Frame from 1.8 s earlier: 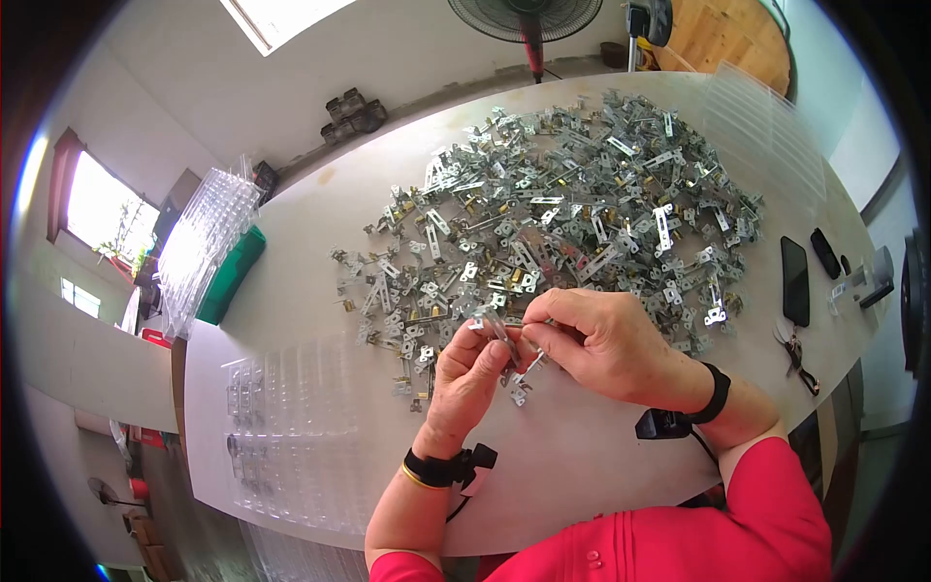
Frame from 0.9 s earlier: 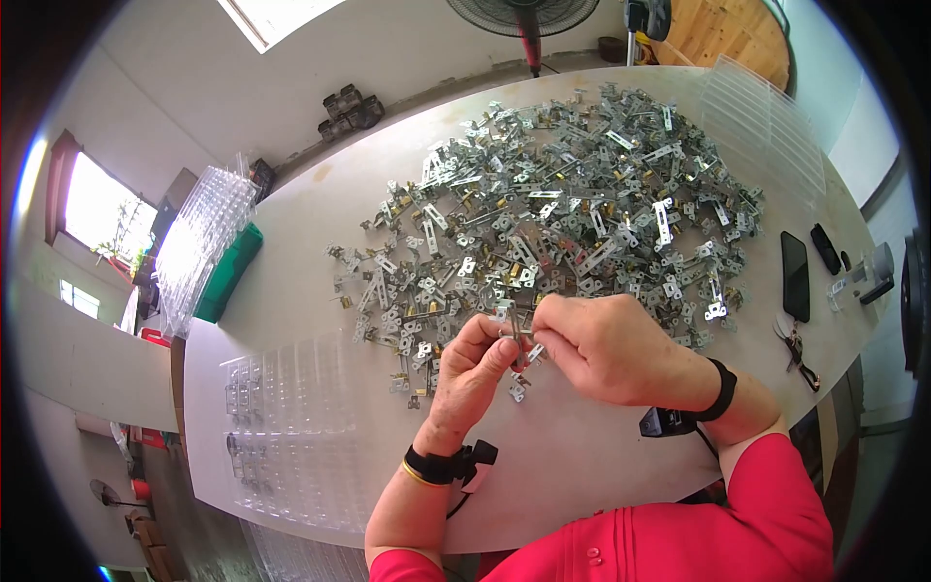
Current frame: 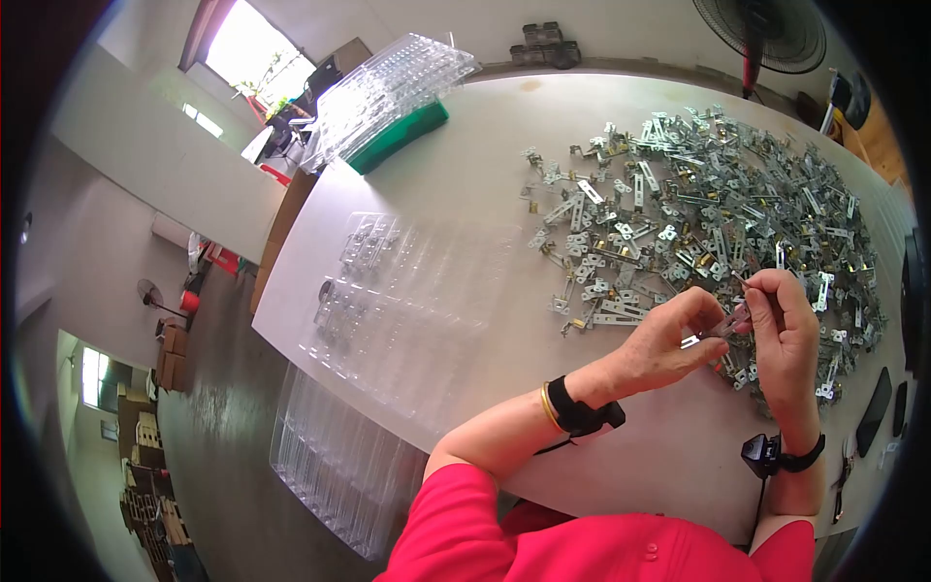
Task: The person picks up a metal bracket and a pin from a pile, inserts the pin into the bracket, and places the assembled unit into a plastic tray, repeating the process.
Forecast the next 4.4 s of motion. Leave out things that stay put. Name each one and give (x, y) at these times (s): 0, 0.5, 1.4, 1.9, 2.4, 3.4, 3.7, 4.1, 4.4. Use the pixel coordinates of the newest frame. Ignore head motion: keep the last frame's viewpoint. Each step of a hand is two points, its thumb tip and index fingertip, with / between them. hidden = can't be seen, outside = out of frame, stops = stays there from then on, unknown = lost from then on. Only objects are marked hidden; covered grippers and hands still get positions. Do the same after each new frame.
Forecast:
thin metal pin tool: (742, 281) (762, 290) (625, 453) stops
slotted metal bracket: (719, 327) (699, 276) (339, 330) (350, 325) stops
left hand: (722, 351)/(718, 317) (702, 294)/(696, 269) (349, 332)/(344, 330) (359, 336)/(353, 332) (321, 337)/(307, 339) (331, 344)/(321, 341) (340, 318)/(326, 307) (531, 272)/(534, 253) (531, 254)/(546, 238)
right hand: (755, 292)/(750, 288) (772, 304)/(774, 296) (636, 455)/(635, 448) stops

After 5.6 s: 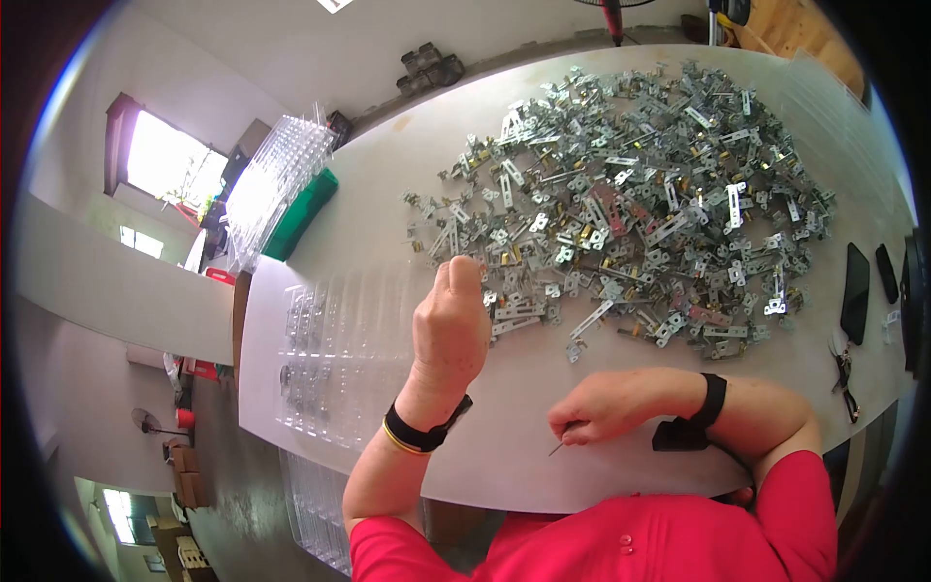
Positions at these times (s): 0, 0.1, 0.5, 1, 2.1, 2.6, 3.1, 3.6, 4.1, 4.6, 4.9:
thin metal pin tool: (559, 447) (559, 447) (544, 429) (579, 267) (572, 279) (566, 289) (570, 289) (569, 294) (567, 303) (578, 269) (571, 287)
slotted metal bracket: (482, 288) (492, 279) (536, 303) (556, 320) (552, 320) (546, 319) (546, 317) (550, 315) (560, 319) (540, 315) (535, 314)
left hand: (466, 281)/(472, 280) (481, 278)/(485, 278) (554, 298)/(528, 294) (569, 320)/(545, 314) (540, 295)/(575, 316) (540, 293)/(566, 308) (538, 294)/(562, 305) (547, 302)/(565, 307) (566, 314)/(571, 314) (532, 293)/(561, 303) (525, 295)/(557, 305)
right hand: (568, 441)/(568, 435) (569, 441)/(569, 435) (569, 437)/(569, 432) (600, 275)/(595, 265) (589, 284)/(587, 276) (585, 297)/(587, 294) (590, 297)/(593, 288) (589, 303)/(591, 287) (585, 312)/(583, 301) (593, 287)/(595, 283) (588, 297)/(592, 293)

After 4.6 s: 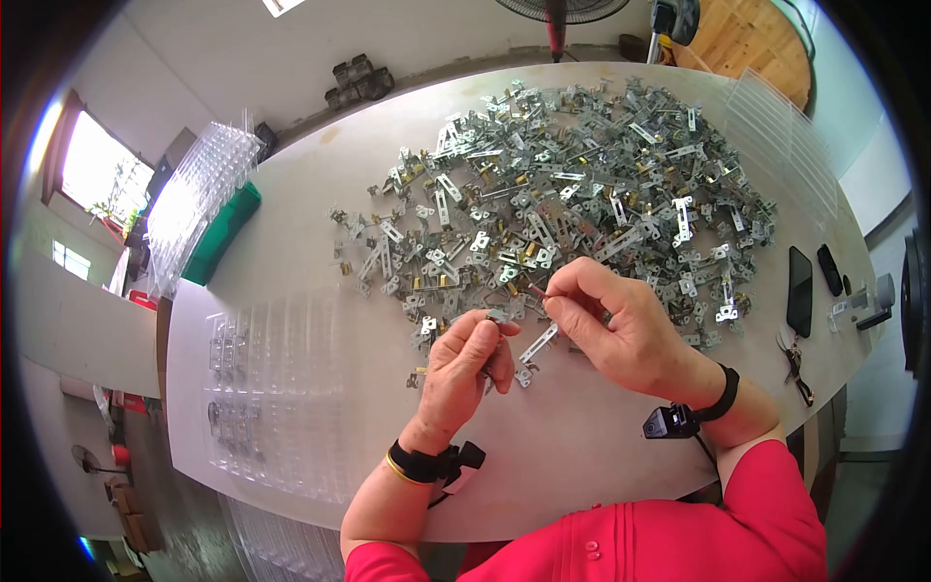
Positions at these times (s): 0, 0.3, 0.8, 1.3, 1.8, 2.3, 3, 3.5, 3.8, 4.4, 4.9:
thin metal pin tool: (538, 291) (530, 311) (535, 312) (537, 325) (549, 329) (529, 342) (535, 292) (539, 311) (526, 331) (528, 339) (527, 343)
slotted metal bracket: (493, 342) (489, 341) (495, 344) (521, 345) (547, 365) (513, 360) (492, 313) (503, 341) (506, 351) stops
left hand: (484, 319)/(514, 327) (478, 321)/(511, 330) (488, 326)/(513, 333) (513, 343)/(528, 349) (545, 373)/(549, 379) (501, 335)/(532, 354) (482, 330)/(487, 287) (482, 328)/(507, 326) (491, 329)/(518, 336) (513, 340)/(517, 349) (531, 352)/(528, 351)
right hand: (556, 310)/(557, 306) (549, 320)/(552, 316) (553, 319)/(554, 307) (548, 317)/(535, 330) (555, 327)/(565, 318) (544, 357)/(545, 351) (545, 289)/(543, 300) (553, 318)/(558, 314) (544, 338)/(550, 333) (546, 345)/(546, 320) (546, 347)/(549, 342)

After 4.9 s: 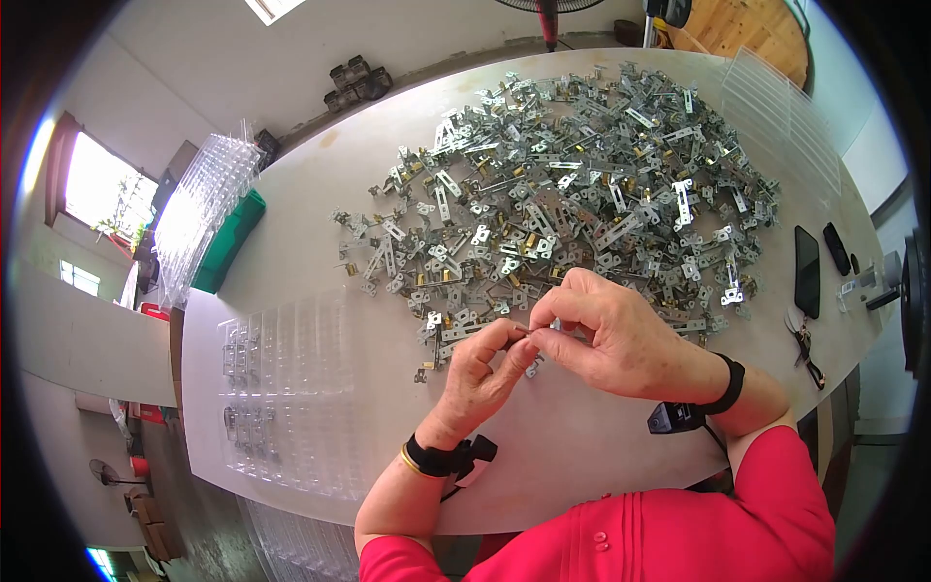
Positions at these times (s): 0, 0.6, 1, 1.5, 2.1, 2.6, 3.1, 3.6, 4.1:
thin metal pin tool: (527, 333) (528, 308) (534, 311) (534, 318) (533, 320) (535, 311) (532, 312) (544, 287) (553, 293)
slotted metal bracket: (515, 345) (501, 344) (501, 344) (527, 341) (540, 344) (539, 338) (518, 336) (518, 310) (543, 333)
left hand: (533, 342)/(531, 342) (480, 319)/(504, 330) (490, 327)/(510, 333) (519, 342)/(521, 343) (544, 358)/(534, 347) (537, 348)/(527, 335) (538, 345)/(512, 303) (491, 324)/(490, 294) (532, 356)/(542, 337)
right hand: (545, 337)/(548, 332) (548, 317)/(551, 312) (554, 316)/(558, 307) (560, 314)/(537, 313) (549, 321)/(551, 320) (553, 317)/(556, 312) (555, 315)/(559, 315) (563, 285)/(566, 288) (569, 295)/(570, 299)

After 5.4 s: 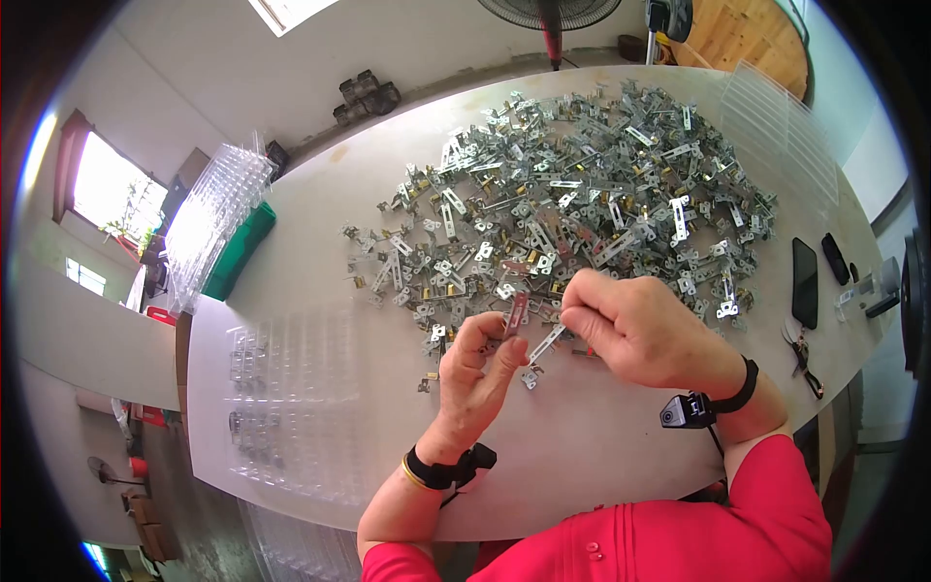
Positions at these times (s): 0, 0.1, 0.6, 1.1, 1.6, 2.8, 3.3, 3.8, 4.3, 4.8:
thin metal pin tool: (557, 307) (566, 289) (553, 316) (514, 392) (522, 454) (511, 435) (510, 432) (518, 426) stops
slotted metal bracket: (516, 316) (512, 313) (490, 394) (478, 405) (325, 412) (264, 365) (260, 376) stops
left hand: (522, 344)/(513, 325) (516, 336)/(510, 318) (488, 421)/(479, 413) (473, 424)/(457, 424) (329, 414)/(320, 413) (267, 370)/(261, 376) (362, 351)/(352, 339) unknown
right hand: (572, 319)/(581, 309) (578, 299)/(587, 299) (576, 325)/(580, 326) (535, 393)/(539, 387) (535, 454)/(536, 447) (518, 433)/(531, 436) (520, 432)/(530, 436) (531, 427)/(534, 427) stops

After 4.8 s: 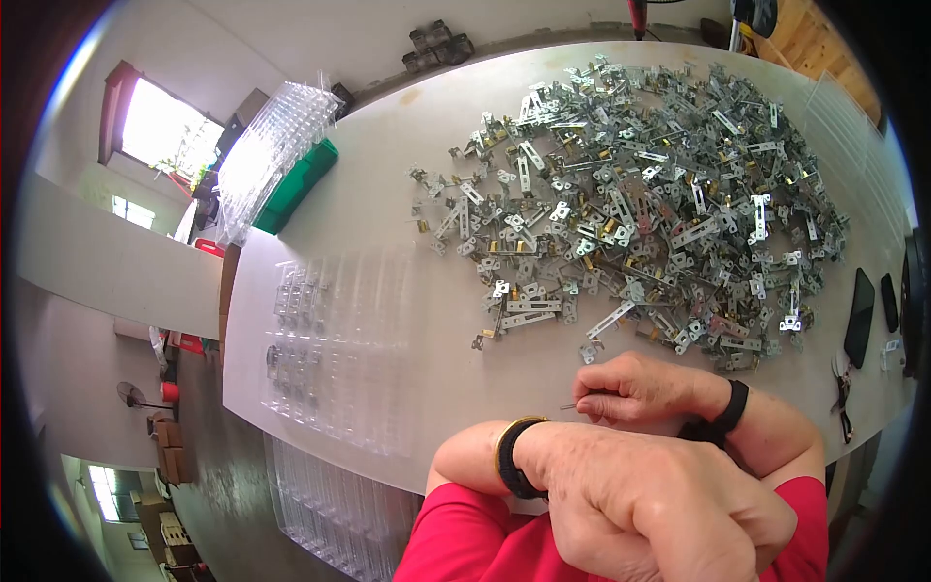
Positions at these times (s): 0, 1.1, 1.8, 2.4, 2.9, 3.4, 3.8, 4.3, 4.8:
thin metal pin tool: (570, 406) (571, 407) (568, 407) (572, 406) (572, 407) (582, 441) (571, 478) (592, 438) (667, 243)
right hand: (584, 408)/(586, 409) (585, 409)/(587, 409) (596, 423)/(590, 406) (586, 410)/(590, 410) (587, 411)/(591, 412) (595, 444)/(605, 441) (587, 479)/(596, 474) (608, 442)/(614, 442) (680, 262)/(673, 270)

